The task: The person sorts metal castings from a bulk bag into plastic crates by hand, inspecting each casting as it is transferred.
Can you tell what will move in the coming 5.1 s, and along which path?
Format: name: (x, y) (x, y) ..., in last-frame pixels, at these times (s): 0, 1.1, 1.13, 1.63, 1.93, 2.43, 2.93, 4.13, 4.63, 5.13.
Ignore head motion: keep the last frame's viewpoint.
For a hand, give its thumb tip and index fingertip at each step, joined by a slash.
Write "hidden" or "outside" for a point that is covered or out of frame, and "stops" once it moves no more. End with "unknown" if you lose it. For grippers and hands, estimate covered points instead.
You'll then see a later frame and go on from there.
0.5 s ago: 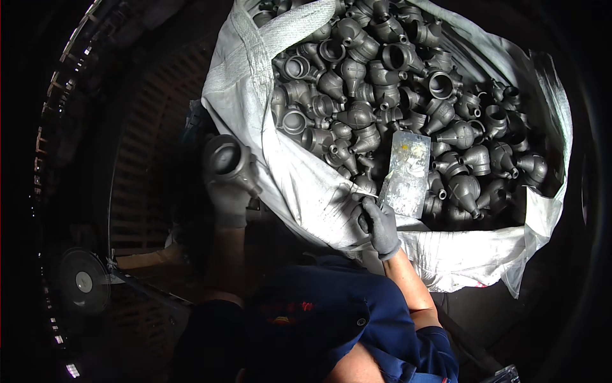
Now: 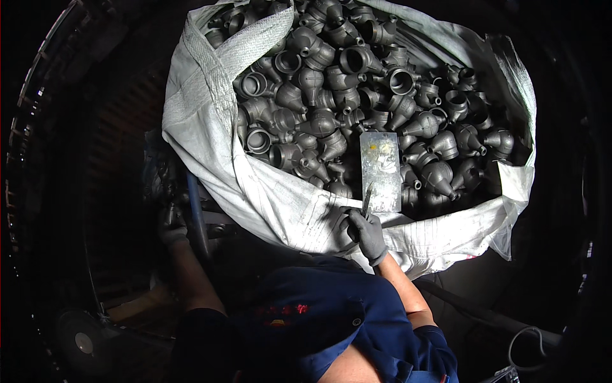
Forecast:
gray metal casting: (309, 165) (317, 155) (320, 156) (323, 179) (323, 175) (323, 175) (328, 178) (326, 186) (328, 192) (323, 194)
thin metal hand file: (367, 200) (358, 177) (358, 175) (370, 189) (370, 192) (372, 188) (368, 189) (364, 189) (360, 187) (362, 192)
left hand: (170, 211)/(175, 205) (308, 163)/(317, 154) (314, 165)/(323, 156) (293, 153)/(293, 135) (292, 159)/(300, 144) (295, 162)/(300, 149) (299, 169)/(307, 148) (301, 186)/(311, 155) (311, 197)/(318, 162) (305, 172)/(308, 160)
right hand: (354, 211)/(343, 212) (343, 188)/(335, 188) (342, 186)/(335, 186) (356, 196)/(349, 197) (359, 189)/(349, 197) (360, 193)/(348, 186) (357, 196)/(344, 200) (358, 193)/(345, 202) (354, 194)/(340, 211) (354, 199)/(341, 210)

